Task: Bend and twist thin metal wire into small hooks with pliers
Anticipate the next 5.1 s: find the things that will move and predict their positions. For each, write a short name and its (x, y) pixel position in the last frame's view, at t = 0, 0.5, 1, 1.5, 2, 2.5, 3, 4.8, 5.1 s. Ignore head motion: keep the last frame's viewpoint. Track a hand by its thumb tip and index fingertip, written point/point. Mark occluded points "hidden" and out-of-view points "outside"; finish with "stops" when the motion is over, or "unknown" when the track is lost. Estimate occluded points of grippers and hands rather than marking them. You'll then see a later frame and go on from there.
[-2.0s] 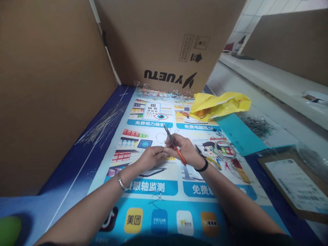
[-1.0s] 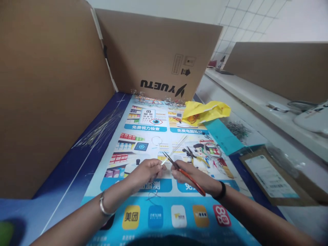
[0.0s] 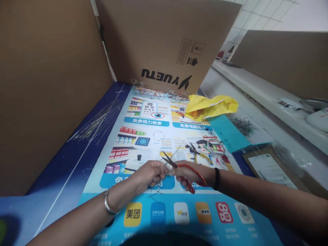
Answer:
red-handled scissors: (183, 171) (181, 166) (180, 166) (181, 166) (181, 167) (180, 167) (188, 165) (184, 131) (184, 131)
thin silver wire strip: (171, 158) (167, 156) (168, 158) (167, 160) (166, 161) (165, 162) (163, 160) (151, 127) (154, 128)
left hand: (166, 171)/(165, 174) (164, 168)/(165, 168) (164, 166)/(166, 167) (165, 166)/(165, 168) (164, 167)/(165, 169) (165, 167)/(165, 170) (162, 162)/(163, 168) (155, 126)/(156, 130) (156, 126)/(158, 130)
right hand: (172, 172)/(177, 179) (173, 172)/(178, 172) (172, 172)/(174, 172) (172, 171)/(175, 174) (171, 170)/(175, 176) (172, 172)/(177, 176) (179, 168)/(183, 174) (167, 151)/(166, 148) (173, 149)/(172, 149)

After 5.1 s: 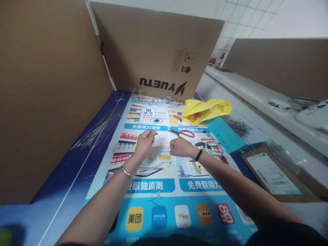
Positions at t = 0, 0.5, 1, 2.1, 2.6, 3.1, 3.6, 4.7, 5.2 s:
thin silver wire strip: (153, 133) (152, 143) (152, 136) (155, 136) (152, 134) (150, 132) (141, 129) (166, 145) (166, 144)
left hand: (155, 131)/(156, 135) (150, 150)/(148, 150) (151, 138)/(150, 140) (157, 133)/(158, 137) (154, 131)/(156, 135) (151, 129)/(154, 133) (140, 124)/(145, 129) (162, 141)/(167, 140) (167, 147)/(172, 142)
right hand: (172, 153)/(171, 152) (168, 163)/(172, 160) (171, 153)/(173, 152) (178, 153)/(176, 155) (172, 150)/(174, 153) (173, 149)/(172, 151) (158, 150)/(159, 148) (165, 150)/(165, 151) (167, 153)/(167, 154)

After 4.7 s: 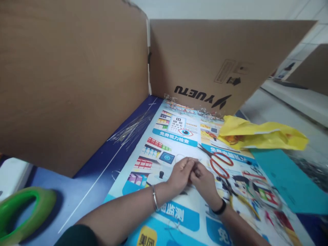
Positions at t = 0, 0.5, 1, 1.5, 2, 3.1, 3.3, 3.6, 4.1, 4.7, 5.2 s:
left hand: (192, 161)/(198, 161) (197, 170)/(205, 166) (196, 167)/(202, 165) (201, 174)/(206, 170) (195, 173)/(195, 172) (195, 173)/(196, 172) (195, 173)/(195, 173) (193, 170)/(192, 171) (194, 170)/(191, 171) (194, 172)/(192, 174) (195, 167)/(191, 169)
right hand: (192, 171)/(191, 171) (195, 176)/(193, 177) (192, 175)/(188, 171) (194, 174)/(188, 171) (189, 173)/(185, 174) (189, 173)/(185, 175) (188, 174)/(185, 176) (199, 173)/(195, 172) (222, 166)/(215, 156) (220, 165)/(214, 156) (218, 160)/(214, 148)

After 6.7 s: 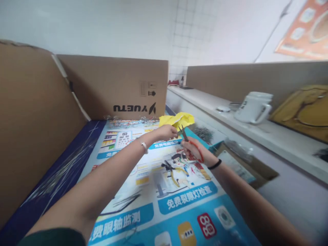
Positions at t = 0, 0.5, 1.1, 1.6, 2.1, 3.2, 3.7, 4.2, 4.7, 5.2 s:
red-handled scissors: (190, 143) (207, 143) (200, 145) (199, 142) (196, 145) (149, 157) stops
left hand: (176, 137)/(176, 141) (207, 130)/(205, 129) (195, 131)/(197, 132) (197, 129)/(198, 129) (196, 127)/(196, 129) (121, 177)/(125, 177) (127, 192)/(131, 191) (127, 198)/(130, 200) (109, 195)/(110, 200) (116, 203)/(115, 207)
right hand: (181, 143)/(184, 147) (200, 139)/(203, 141) (197, 134)/(199, 143) (199, 132)/(196, 138) (195, 135)/(195, 142) (151, 161)/(148, 157) (136, 176)/(137, 181) (136, 198)/(138, 197) (135, 200)/(134, 197) (132, 221)/(134, 223)

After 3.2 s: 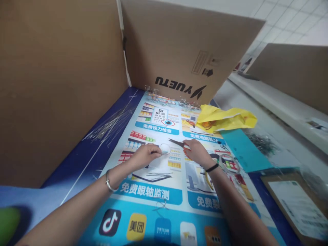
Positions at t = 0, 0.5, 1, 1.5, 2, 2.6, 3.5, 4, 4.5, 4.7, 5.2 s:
bundle of dark wire strips: (157, 175) (157, 175) (164, 179) (158, 177) (159, 179) (160, 181) (166, 183) (166, 183) (165, 187) (165, 189) (163, 190)
left hand: (159, 155)/(162, 156) (160, 170)/(163, 170) (163, 177)/(163, 179) (147, 166)/(146, 169) (152, 175)/(149, 178) (152, 176)/(150, 178) (160, 182)/(172, 184) (160, 183)/(172, 185) (161, 185)/(163, 189) (163, 188)/(161, 190) (160, 173)/(159, 177)
right hand: (186, 150)/(183, 144) (173, 160)/(172, 165) (168, 179)/(170, 179) (168, 181)/(166, 178) (164, 199)/(165, 201) (162, 204)/(162, 201) (166, 153)/(165, 155) (172, 164)/(172, 167) (172, 190)/(173, 190) (175, 190)/(173, 192) (175, 175)/(172, 178)

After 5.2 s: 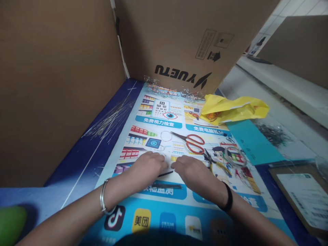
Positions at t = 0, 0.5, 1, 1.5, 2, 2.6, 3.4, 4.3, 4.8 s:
small bent wire shape: hidden hidden (168, 143) (169, 140) (169, 140) (162, 140) hidden hidden hidden
left hand: (163, 169)/(163, 172) (168, 142)/(167, 144) (162, 142)/(164, 143) (168, 137)/(168, 136) (171, 136)/(169, 136) (160, 138)/(160, 140) (154, 139)/(152, 142) (167, 146)/(168, 149) (163, 142)/(166, 144)
right hand: (179, 170)/(176, 173) (178, 141)/(175, 143) (173, 142)/(170, 144) (172, 139)/(172, 138) (171, 139)/(172, 140) (171, 164)/(174, 162) (176, 183)/(174, 183) (181, 146)/(179, 149) (177, 144)/(173, 145)

